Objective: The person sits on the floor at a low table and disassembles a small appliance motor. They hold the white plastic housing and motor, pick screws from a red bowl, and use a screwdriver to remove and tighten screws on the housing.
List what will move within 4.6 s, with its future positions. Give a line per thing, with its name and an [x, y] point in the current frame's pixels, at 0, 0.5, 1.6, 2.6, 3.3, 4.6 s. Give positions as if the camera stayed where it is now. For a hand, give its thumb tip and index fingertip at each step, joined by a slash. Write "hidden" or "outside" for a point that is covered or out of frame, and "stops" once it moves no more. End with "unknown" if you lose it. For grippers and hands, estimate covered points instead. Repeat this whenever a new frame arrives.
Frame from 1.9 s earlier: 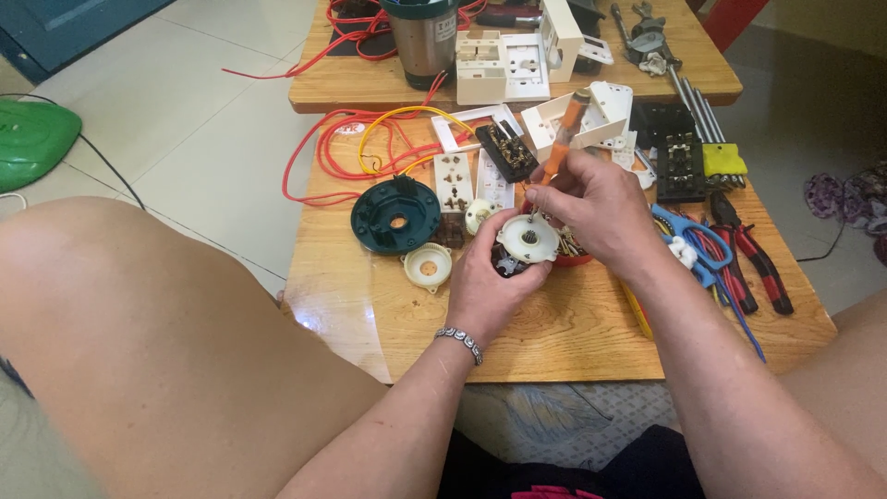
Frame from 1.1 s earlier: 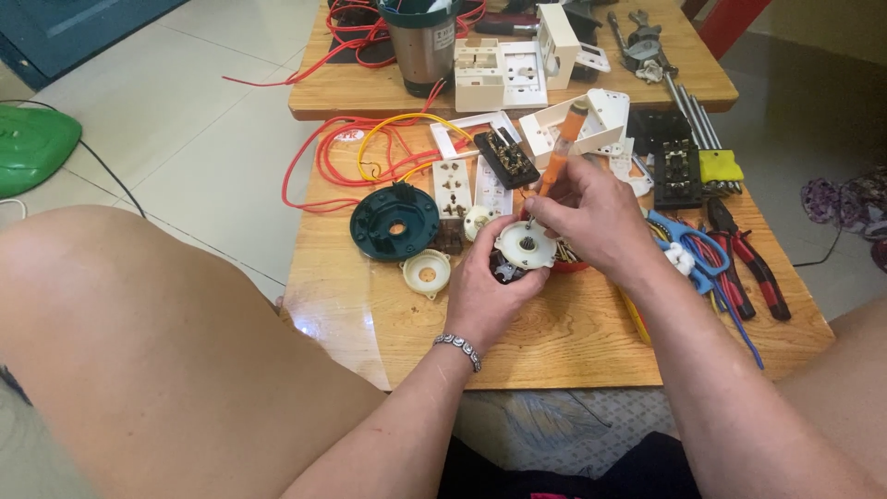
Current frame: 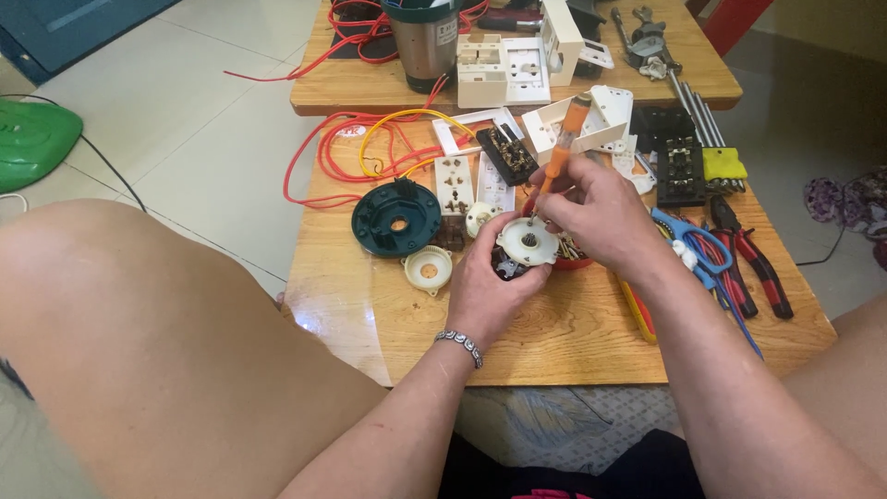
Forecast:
orange tester screwdriver: [560, 152] [562, 154] [557, 179] [556, 190] stops
right hand: [543, 207]/[540, 191] [540, 199]/[550, 191] [535, 228]/[533, 215] [536, 239]/[532, 226] [541, 240]/[534, 214] [545, 236]/[537, 226]

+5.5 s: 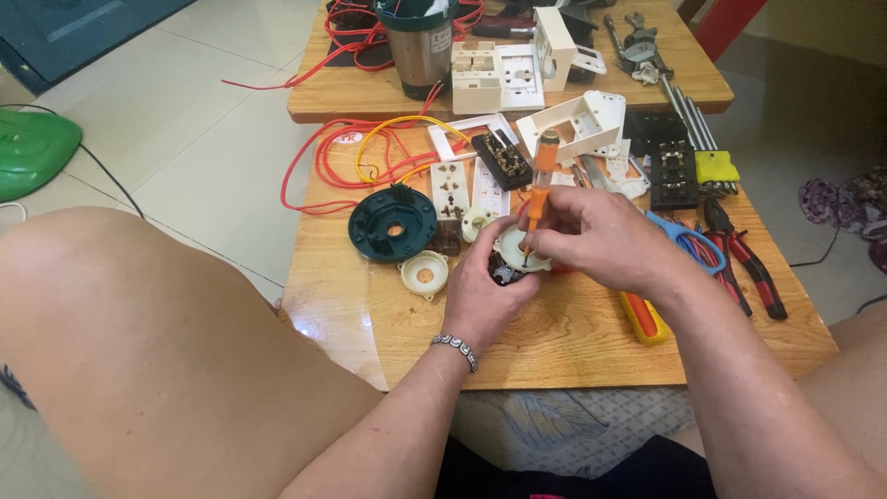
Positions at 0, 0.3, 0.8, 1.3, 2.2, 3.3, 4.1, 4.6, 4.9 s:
orange tester screwdriver: [541, 191] [545, 195] [547, 195] [543, 192] [550, 202] [547, 190] [564, 196] stops
right hand: [536, 244]/[537, 240] [533, 249]/[534, 237] [536, 250]/[529, 238] [534, 246]/[536, 241] [536, 251]/[538, 240] [526, 244]/[537, 246] [538, 243]/[546, 244] [536, 239]/[546, 246] [531, 236]/[552, 250]

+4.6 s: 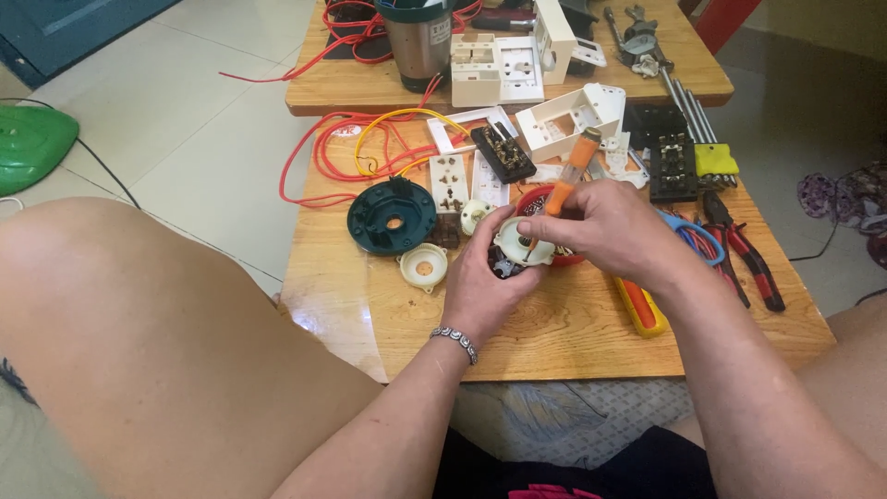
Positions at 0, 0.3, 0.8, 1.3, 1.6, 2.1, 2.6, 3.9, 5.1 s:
motor with white plastic housing: [518, 247] [518, 245] [522, 245] [524, 244] [528, 246] [517, 237] [500, 230] [542, 260] [475, 224]
orange tester screwdriver: [565, 184] [571, 187] [614, 168] [597, 194] [638, 192] [574, 241] [591, 280] hidden [521, 252]
left hand: [548, 269]/[517, 206] [550, 270]/[515, 205] [551, 269]/[516, 204] [555, 266]/[516, 202] [560, 259]/[517, 195] [549, 249]/[499, 195] [542, 233]/[466, 184] [533, 180]/[535, 221] [450, 175]/[471, 199]
right hand: [538, 231]/[547, 239] [533, 228]/[554, 242] [566, 185]/[566, 189] [547, 208]/[574, 173] [576, 171]/[576, 197] [610, 247]/[571, 212] [549, 218]/[554, 230] [541, 201]/[539, 225] [537, 276]/[522, 251]

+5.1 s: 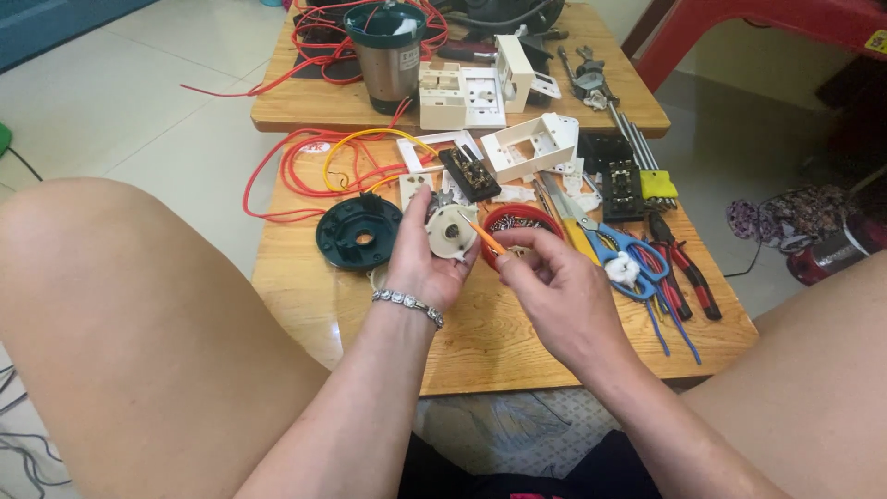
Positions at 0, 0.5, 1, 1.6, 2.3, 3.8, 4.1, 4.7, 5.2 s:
orange tester screwdriver: [493, 245] [498, 260] [499, 257] [498, 262] [497, 263] [484, 260] [492, 279] [483, 267] [486, 266]
right hand: [508, 266]/[494, 244] [502, 276]/[488, 247] [500, 270]/[488, 244] [497, 272]/[483, 248] [496, 275]/[481, 250] [493, 268]/[485, 271] [487, 268]/[478, 272] [485, 285]/[482, 263] [490, 268]/[484, 263]

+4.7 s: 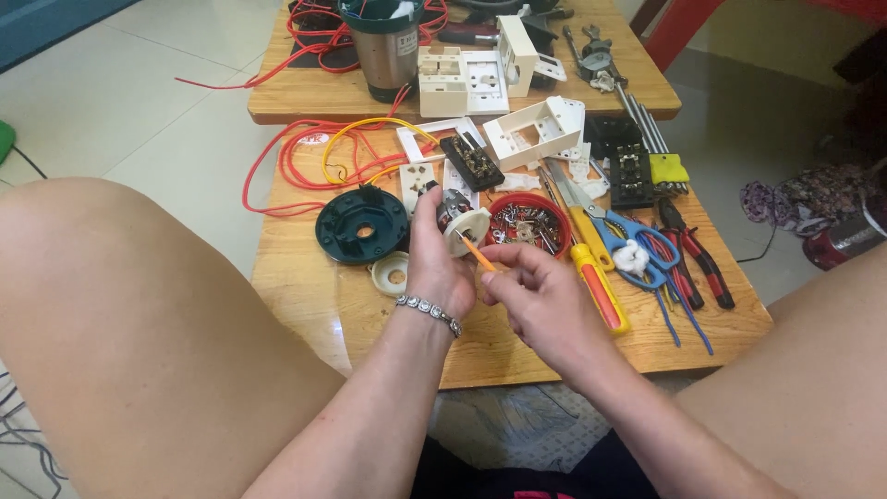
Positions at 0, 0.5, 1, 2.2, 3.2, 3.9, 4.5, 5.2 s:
motor with white plastic housing: [462, 222] [465, 218] [463, 215] [461, 208] [457, 229] [447, 223] [446, 218] [445, 208]
orange tester screwdriver: [485, 262] [489, 261] [511, 281] [490, 260] [474, 275] [487, 269] [496, 270] [511, 229]
left hand: [440, 181]/[453, 201] [439, 178]/[449, 192] [439, 176]/[443, 186] [447, 155]/[432, 188] [450, 200]/[427, 206] [433, 172]/[410, 204] [417, 172]/[408, 205] [412, 175]/[429, 187]
right hand: [487, 281]/[484, 258] [492, 263]/[486, 258] [502, 248]/[495, 263] [492, 275]/[481, 245] [482, 286]/[468, 272] [490, 269]/[484, 259] [499, 257]/[489, 252] [518, 249]/[517, 229]

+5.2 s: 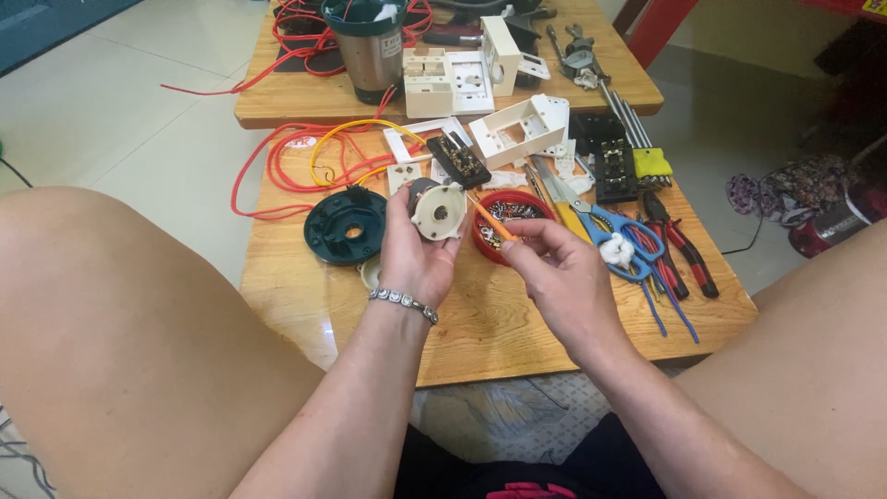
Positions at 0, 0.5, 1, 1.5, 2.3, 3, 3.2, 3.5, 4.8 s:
orange tester screwdriver: [500, 229] [496, 233] [497, 234] [510, 257] [501, 241] [497, 247] [508, 260] [504, 253] [518, 265]
left hand: [403, 177]/[421, 189] [420, 176]/[416, 189] [427, 176]/[405, 194] [445, 176]/[404, 189] [453, 175]/[407, 181] [458, 186]/[410, 183] [462, 184]/[414, 181] stops
right hand: [507, 248]/[507, 229] [504, 251]/[497, 232] [505, 251]/[498, 233] [514, 242]/[499, 250] [496, 255]/[502, 245] [490, 254]/[491, 248] [503, 252]/[495, 246] [506, 247]/[494, 255] [519, 246]/[509, 254]

